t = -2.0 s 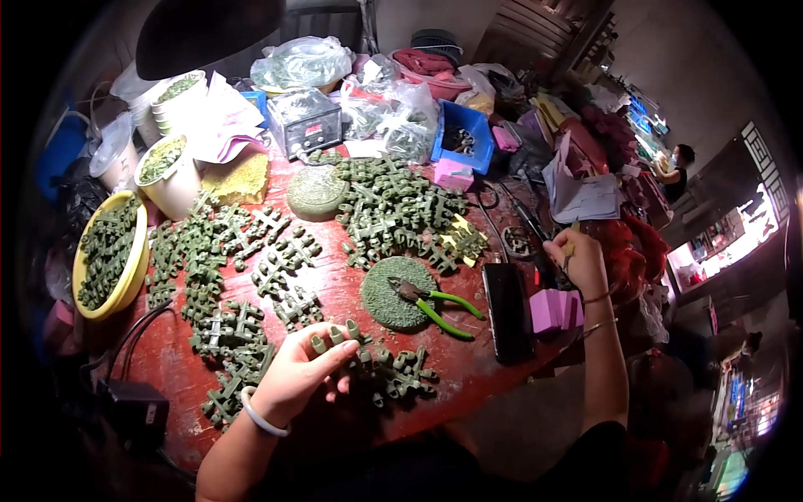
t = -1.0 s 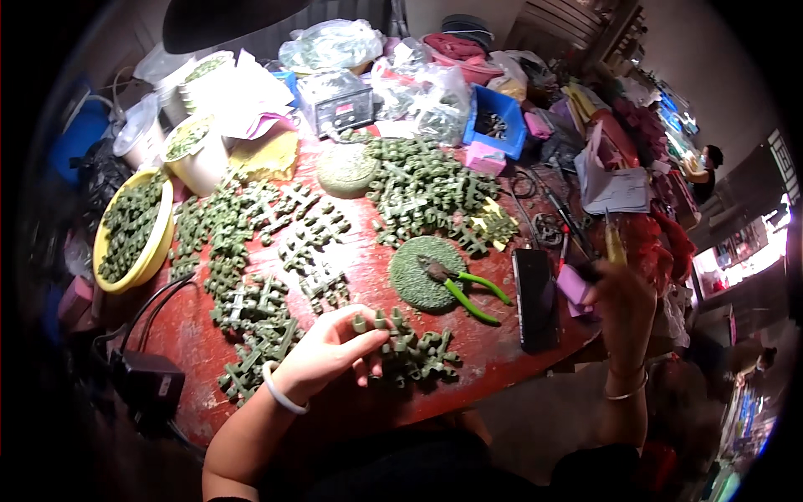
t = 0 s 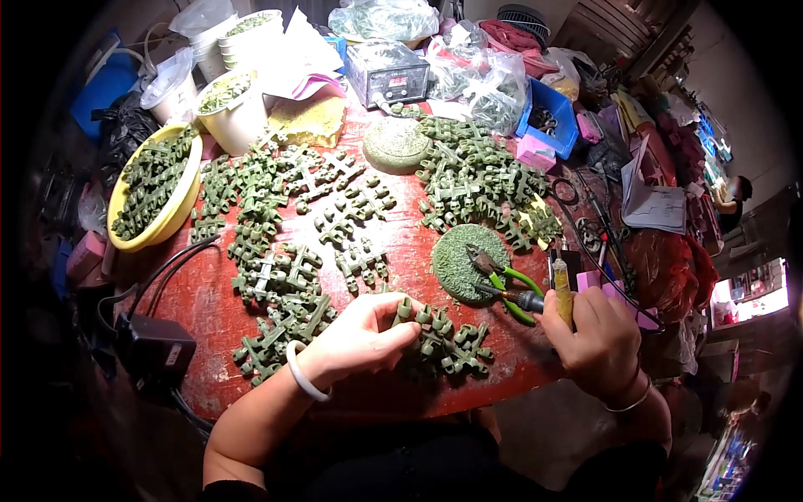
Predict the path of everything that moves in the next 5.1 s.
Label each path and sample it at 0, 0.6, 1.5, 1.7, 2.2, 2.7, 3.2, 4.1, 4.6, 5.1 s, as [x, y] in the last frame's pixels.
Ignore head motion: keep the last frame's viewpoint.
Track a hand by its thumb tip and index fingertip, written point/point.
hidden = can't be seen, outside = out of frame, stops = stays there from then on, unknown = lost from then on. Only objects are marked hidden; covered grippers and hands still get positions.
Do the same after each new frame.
black soldering iron: [527, 300] [524, 303] [508, 333] [506, 332] [508, 334] [536, 312] [528, 312] [540, 313] [510, 336] [511, 335]
yellow-handled carving knife: [563, 295] [554, 304] [573, 337] [569, 334] [573, 336] [593, 311] [562, 311] [598, 317] [576, 344] [579, 342]
right hand: [559, 314]/[556, 311] [555, 314]/[556, 320] [556, 338]/[544, 328] [552, 338]/[541, 328] [556, 337]/[541, 328] [566, 325]/[569, 307] [562, 321]/[561, 328] [576, 328]/[571, 323] [556, 344]/[544, 335] [557, 344]/[544, 333]

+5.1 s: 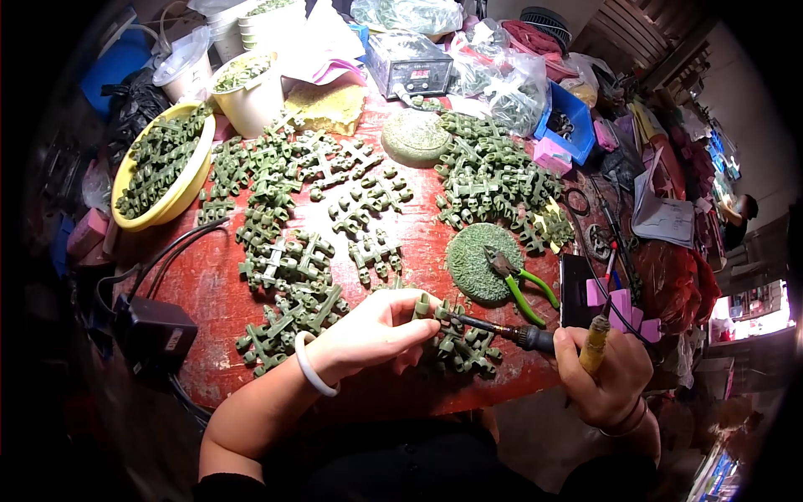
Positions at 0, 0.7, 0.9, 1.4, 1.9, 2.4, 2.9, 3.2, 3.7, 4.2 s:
black soldering iron: [527, 336] [524, 337] [531, 339] [528, 339] [639, 272] [620, 270] [638, 275] [638, 275] hidden hidden
yellow-handled carving knife: [592, 348] [588, 349] [600, 349] [595, 348] [668, 278] [646, 275] [519, 286] [531, 276] [527, 278] [518, 284]
green branched wax piece: [438, 316] [438, 316] [439, 316] [438, 316] [432, 311] [439, 310] [422, 296] [424, 297] [431, 302] [436, 296]
left hand: [438, 323]/[444, 322] [437, 324]/[444, 323] [437, 324]/[444, 321] [438, 326]/[444, 320] [435, 325]/[447, 308] [428, 326]/[443, 301] [407, 312]/[422, 287] [403, 309]/[412, 284] [406, 293]/[414, 276] [415, 288]/[425, 275]
right hand: [570, 349]/[559, 336] [569, 350]/[558, 337] [573, 349]/[564, 337] [570, 351]/[561, 337] [656, 266]/[668, 258] [619, 283]/[627, 274] [491, 272]/[496, 225] [507, 255]/[483, 226] [500, 267]/[498, 242] [487, 274]/[485, 254]

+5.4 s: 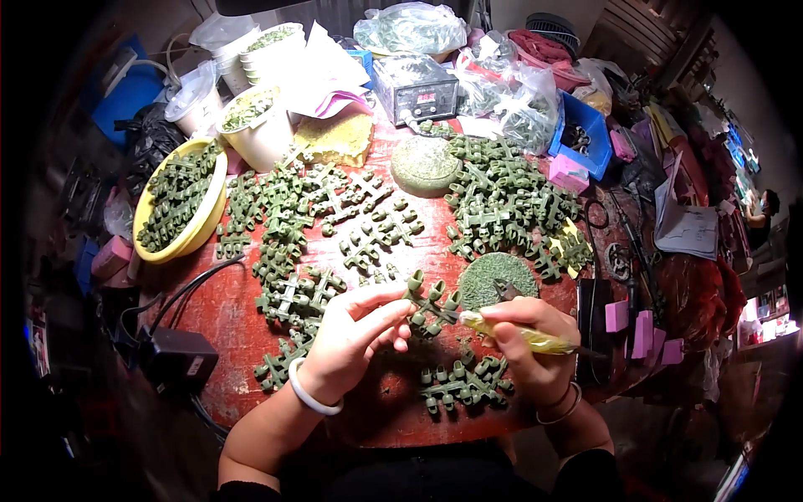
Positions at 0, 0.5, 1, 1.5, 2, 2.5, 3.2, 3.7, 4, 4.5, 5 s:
yellow-handled carving knife: [524, 335] [511, 304] [510, 305] [474, 320] [464, 328] [471, 324] [496, 332] [518, 339] [514, 343] [523, 350] [500, 374]
green branched wax piece: [430, 304] [449, 298] [449, 309] [357, 265] [278, 225] [238, 146] hidden hidden hidden hidden hidden
green branched wax piece: hidden hidden hidden hidden [428, 330] [438, 333] [423, 317] [419, 315] [427, 321] [413, 306] [407, 297]
left hand: [403, 308]/[410, 292] [413, 318]/[423, 290] [423, 334]/[438, 299] [376, 283]/[379, 267] [278, 221]/[280, 220] [227, 146]/[236, 140] [434, 329]/[437, 304] [427, 325]/[433, 298] [431, 329]/[443, 305] [410, 309]/[418, 292] [403, 302]/[405, 290]
right hand: [512, 318]/[500, 305] [479, 310]/[478, 275] [478, 313]/[475, 282] [446, 334]/[441, 301] [446, 345]/[438, 322] [454, 346]/[448, 325] [534, 327]/[490, 283] [471, 331]/[468, 302] [466, 340]/[459, 320] [472, 336]/[471, 311] [447, 372]/[443, 345]

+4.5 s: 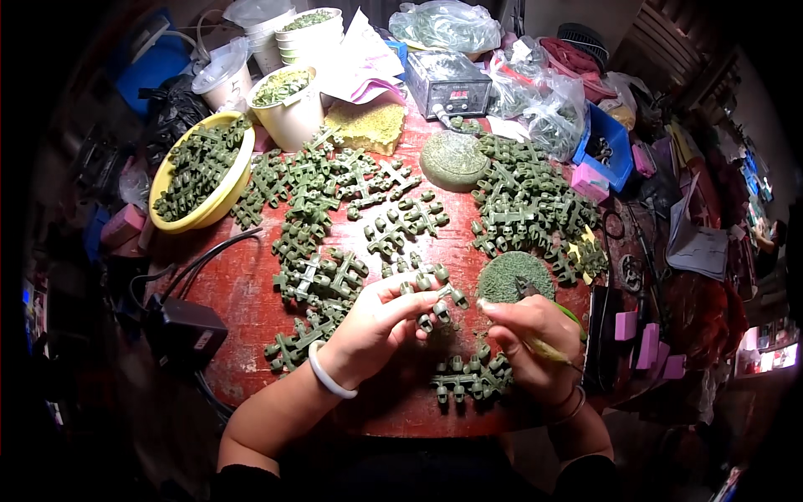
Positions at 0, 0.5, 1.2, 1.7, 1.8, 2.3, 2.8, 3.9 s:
yellow-handled carving knife: [540, 346] [516, 369] [495, 343] [507, 340] [513, 334] [477, 361] [479, 324] [510, 348]
green branched wax piece: [433, 296] [429, 287] [445, 290] [447, 299] [435, 285] [394, 321] hidden [408, 339]
green branched wax piece: hidden hidden [462, 382] [462, 382] [462, 382] [458, 344] [454, 305] [442, 286]
left hand: [430, 299]/[439, 283] [424, 290]/[427, 280] [446, 306]/[463, 277] [453, 314]/[470, 283] [443, 299]/[458, 270] [411, 270]/[408, 292] [445, 312]/[456, 317] [423, 293]/[443, 287]
right hand: [491, 329]/[493, 304] [464, 363]/[463, 335] [467, 328]/[479, 320] [473, 322]/[482, 318] [480, 317]/[487, 314] [452, 374]/[451, 346] [462, 353]/[461, 332] [464, 350]/[466, 323]

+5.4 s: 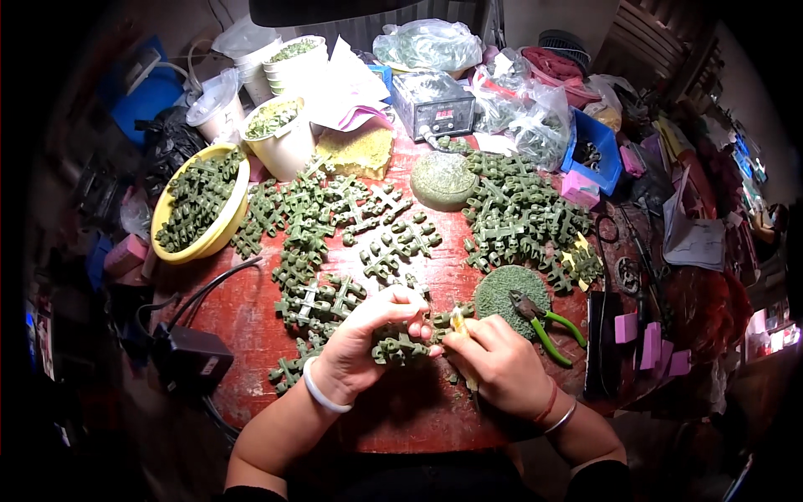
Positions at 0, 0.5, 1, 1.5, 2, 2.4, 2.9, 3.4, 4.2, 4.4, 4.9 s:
yellow-handled carving knife: [464, 348] [486, 345] [512, 340] [517, 342] [518, 336] [513, 343] [512, 349] [533, 345] [505, 342] [510, 336] [512, 379]
green branched wax piece: [397, 350] [403, 346] [397, 332] [398, 335] [398, 343] [401, 340] [407, 344] [417, 358] hidden hidden hidden
green branched wax piece: [449, 320] [453, 316] [442, 328] [446, 326] [448, 335] [445, 328] [452, 341] [445, 309] [453, 365] [449, 348] [428, 325]
left hand: [412, 307]/[416, 309] [416, 310]/[422, 308] [438, 333]/[441, 325] [441, 335]/[441, 328] [438, 342]/[444, 332] [439, 338]/[438, 327] [450, 348]/[446, 339] [426, 322]/[430, 314] [448, 355]/[464, 339] [449, 356]/[471, 336] [446, 352]/[444, 307]
right hand: [456, 364]/[451, 335] [477, 344]/[472, 320] [481, 337]/[486, 323] [480, 337]/[490, 324] [482, 343]/[493, 328] [496, 337]/[499, 321] [473, 354]/[472, 322] [494, 339]/[495, 317] [478, 349]/[466, 327] [482, 340]/[472, 312] [467, 370]/[477, 342]

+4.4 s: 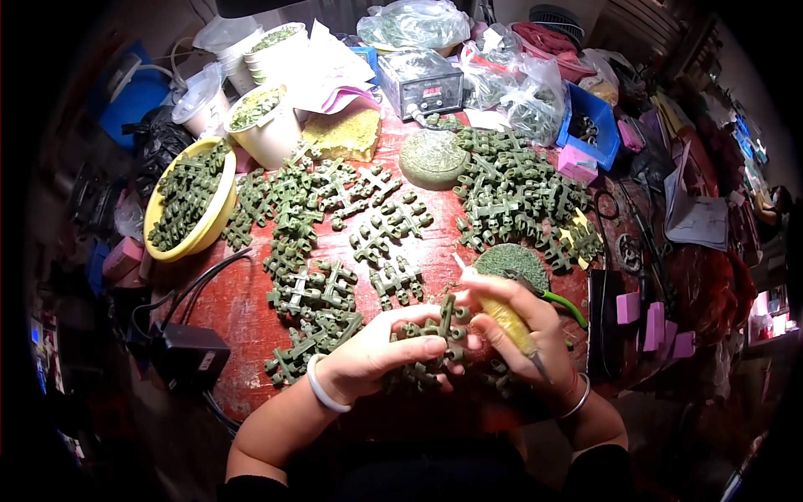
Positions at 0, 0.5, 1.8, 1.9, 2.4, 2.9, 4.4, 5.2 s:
yellow-handled carving knife: [506, 320] [508, 366] [469, 334] [467, 333] [523, 306] [547, 332] [546, 322] [516, 304]
green branched wax piece: [442, 334] [420, 310] [377, 341] [379, 336] [402, 327] [398, 324] [387, 317] [423, 343]
green branched wax piece: hidden hidden [451, 352] [451, 352] [459, 322] [450, 314] [434, 301] [465, 323]
left hand: [441, 342]/[465, 320] [440, 338]/[437, 290] [386, 295]/[391, 305] [385, 293]/[393, 302] [444, 332]/[443, 320] [439, 329]/[442, 313] [426, 318]/[430, 283] [452, 363]/[464, 319]
right hand: [477, 324]/[465, 295] [460, 356]/[469, 327] [451, 378]/[452, 342] [451, 370]/[452, 335] [479, 319]/[494, 300] [504, 327]/[497, 295] [502, 335]/[497, 319] [488, 314]/[480, 297]

